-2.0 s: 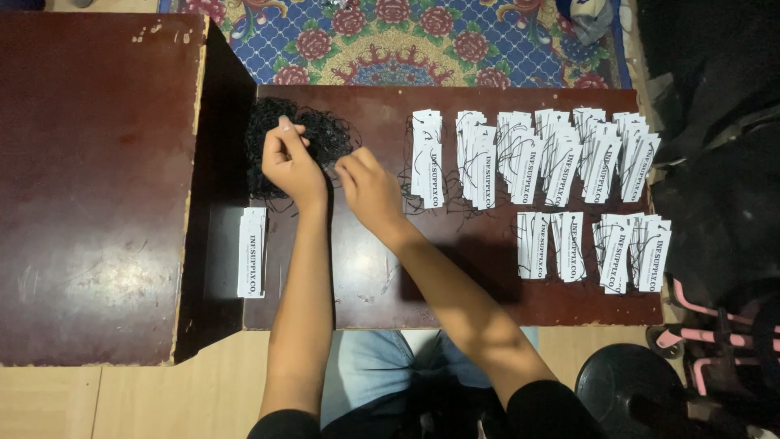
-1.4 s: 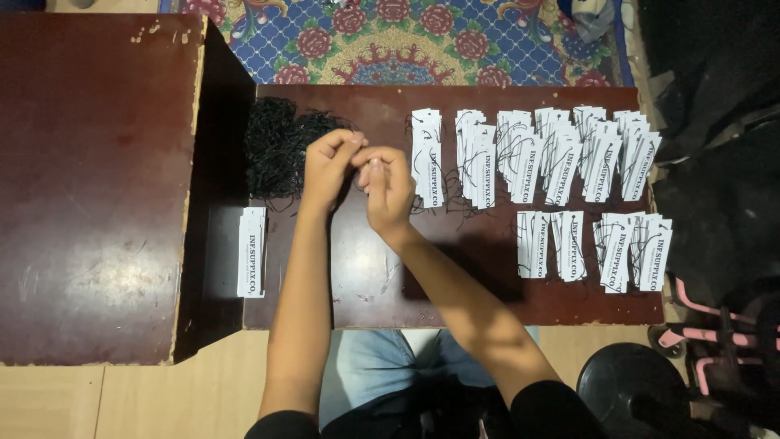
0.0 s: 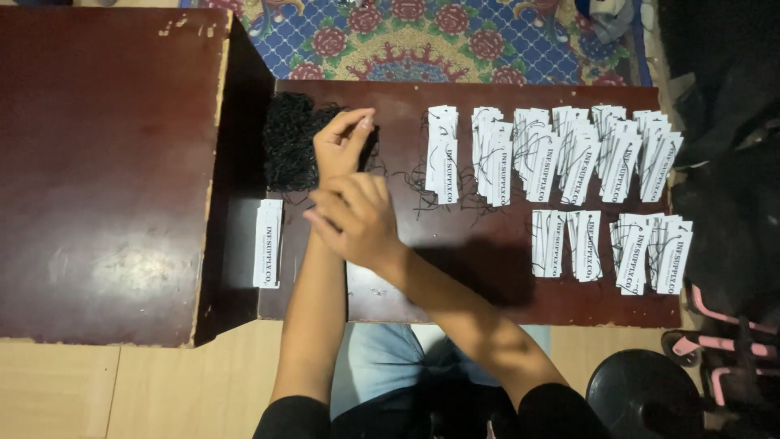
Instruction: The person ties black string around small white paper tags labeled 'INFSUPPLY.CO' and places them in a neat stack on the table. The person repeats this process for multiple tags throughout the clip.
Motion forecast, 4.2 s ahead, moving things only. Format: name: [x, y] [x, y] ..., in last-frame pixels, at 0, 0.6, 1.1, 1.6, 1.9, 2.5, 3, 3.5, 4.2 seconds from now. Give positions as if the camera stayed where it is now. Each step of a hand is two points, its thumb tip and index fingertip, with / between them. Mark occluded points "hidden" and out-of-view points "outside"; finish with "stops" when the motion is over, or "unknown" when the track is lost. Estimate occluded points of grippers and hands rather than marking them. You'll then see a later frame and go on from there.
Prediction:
white paper tag: [269, 243] [265, 243] [332, 178] [385, 151] [387, 152] stops
left hand: [371, 119]/[374, 108] [371, 121]/[373, 110] [376, 125]/[381, 115] [380, 126]/[394, 115] [381, 129]/[394, 118] [385, 130]/[386, 123] stops
right hand: [306, 211]/[311, 197] [277, 248]/[269, 216] [340, 166]/[333, 142] [392, 140]/[392, 122] [396, 139]/[395, 124] [402, 140]/[397, 126] [399, 142]/[395, 132] stops

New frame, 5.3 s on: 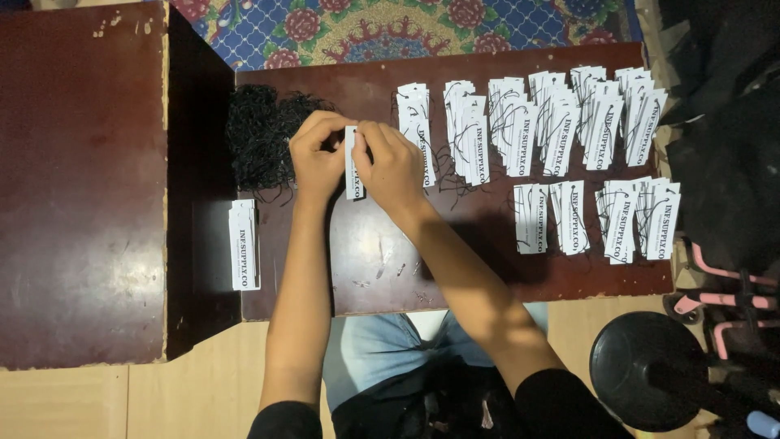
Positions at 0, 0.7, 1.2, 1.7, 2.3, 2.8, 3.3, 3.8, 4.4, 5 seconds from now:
white paper tag: [353, 162] [357, 135] [350, 127] [343, 126] [336, 126] [330, 125] [324, 124] [344, 133] [349, 137] [351, 138]
black string: [352, 132] [349, 130] [336, 131] [325, 151] [323, 141] [324, 138] [323, 135] [340, 131] [346, 129] [349, 132]
left hand: [359, 127]/[358, 123] [346, 117]/[351, 116] [325, 108]/[331, 108] [321, 102]/[327, 101] [316, 104]/[319, 97] [307, 101]/[311, 95] [299, 101]/[305, 94] [330, 108]/[333, 104] [335, 112]/[336, 108] [343, 117]/[342, 112]
right hand: [359, 131]/[358, 136] [359, 135]/[360, 144] [345, 167]/[348, 178] [316, 213]/[328, 220] [326, 188]/[335, 195] [328, 180]/[336, 188] [329, 173]/[330, 178] [344, 143]/[352, 131] [351, 139]/[357, 133] [343, 143]/[351, 136]

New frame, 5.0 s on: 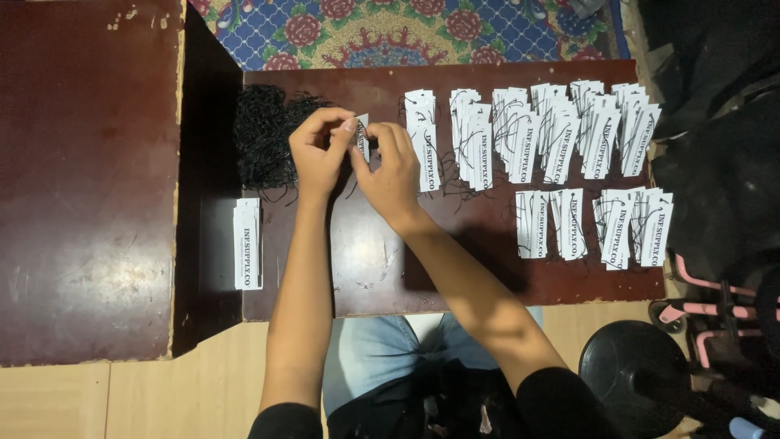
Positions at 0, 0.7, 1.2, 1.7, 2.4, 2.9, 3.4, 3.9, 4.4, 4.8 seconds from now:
white paper tag: [362, 140] [355, 136] [361, 136] [358, 133] [448, 194] [543, 226] [534, 220] stops
black string: [360, 134] [351, 132] [357, 131] [357, 129] [466, 182] [538, 217] [533, 210] [533, 212] [533, 215] [533, 218]
left hand: [355, 119]/[353, 114] [343, 112]/[337, 109] [351, 113]/[342, 110] [338, 112]/[334, 112] [309, 104]/[331, 110] stops
right hand: [353, 145]/[363, 137] [351, 144]/[360, 150] [350, 142]/[367, 139] [348, 143]/[358, 134] [432, 203]/[450, 193] [539, 234]/[551, 226] [521, 230]/[537, 227] [521, 227]/[537, 231] [493, 216]/[505, 227] [364, 202]/[357, 178]

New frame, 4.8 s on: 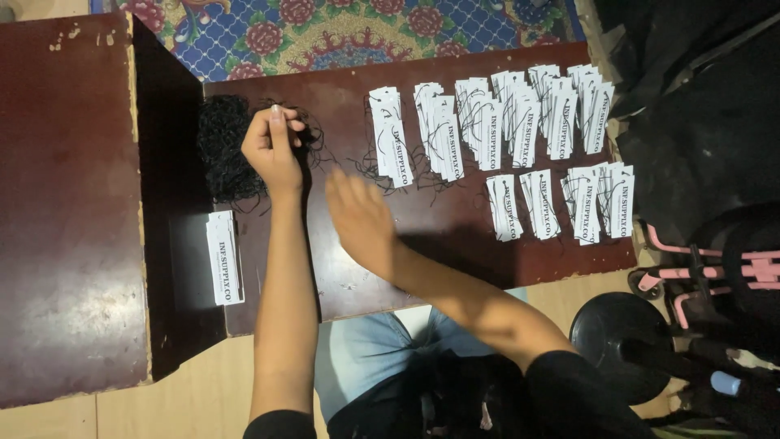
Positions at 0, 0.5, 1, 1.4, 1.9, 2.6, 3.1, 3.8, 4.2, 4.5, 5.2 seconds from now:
black string: hidden hidden [302, 148] [317, 141] [320, 141] [350, 129] [328, 128] [364, 146] [355, 139] [334, 125] [319, 139]
left hand: [274, 108]/[294, 115] [256, 108]/[278, 115] [274, 110]/[290, 114] [306, 118]/[314, 143] [276, 114]/[286, 120] [329, 134]/[340, 147] [308, 128]/[328, 114] [360, 166]/[358, 156] [348, 147]/[346, 141] [297, 124]/[301, 129] [300, 121]/[300, 126]
right hand: [339, 204]/[328, 180] [308, 175]/[303, 174] [311, 153]/[304, 153] [322, 139]/[326, 136] [338, 135]/[332, 130] [378, 112]/[375, 102] [341, 134]/[338, 130] [364, 117]/[362, 108] [369, 114]/[365, 106] [370, 114]/[368, 103] [341, 154]/[337, 137]

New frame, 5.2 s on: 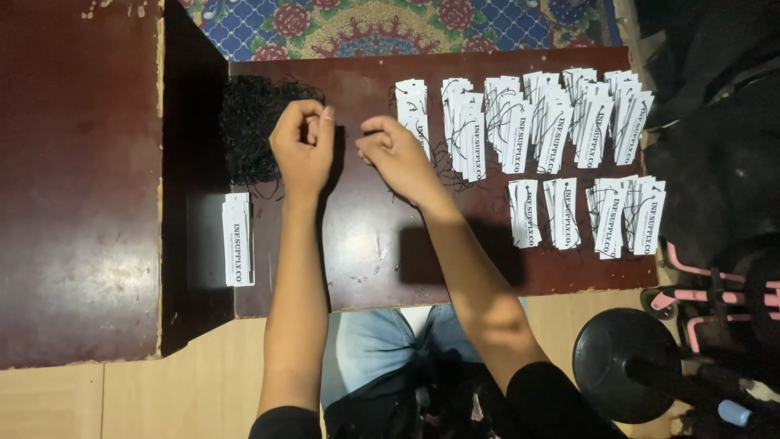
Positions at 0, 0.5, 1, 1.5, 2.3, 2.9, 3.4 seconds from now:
black string: [344, 128] [354, 127] [351, 131] [359, 121] [361, 125] [359, 125] [367, 121]
left hand: [327, 108]/[326, 113] [353, 128]/[350, 143] [347, 128]/[342, 149] [355, 124]/[357, 111] [355, 118]/[360, 121] [355, 122]/[359, 129] [368, 128]/[371, 116]
right hand: [365, 145]/[361, 127] [363, 133]/[344, 111] [357, 136]/[349, 129] [365, 128]/[360, 122] [366, 129]/[361, 124] [363, 124]/[359, 121] [374, 121]/[369, 121]

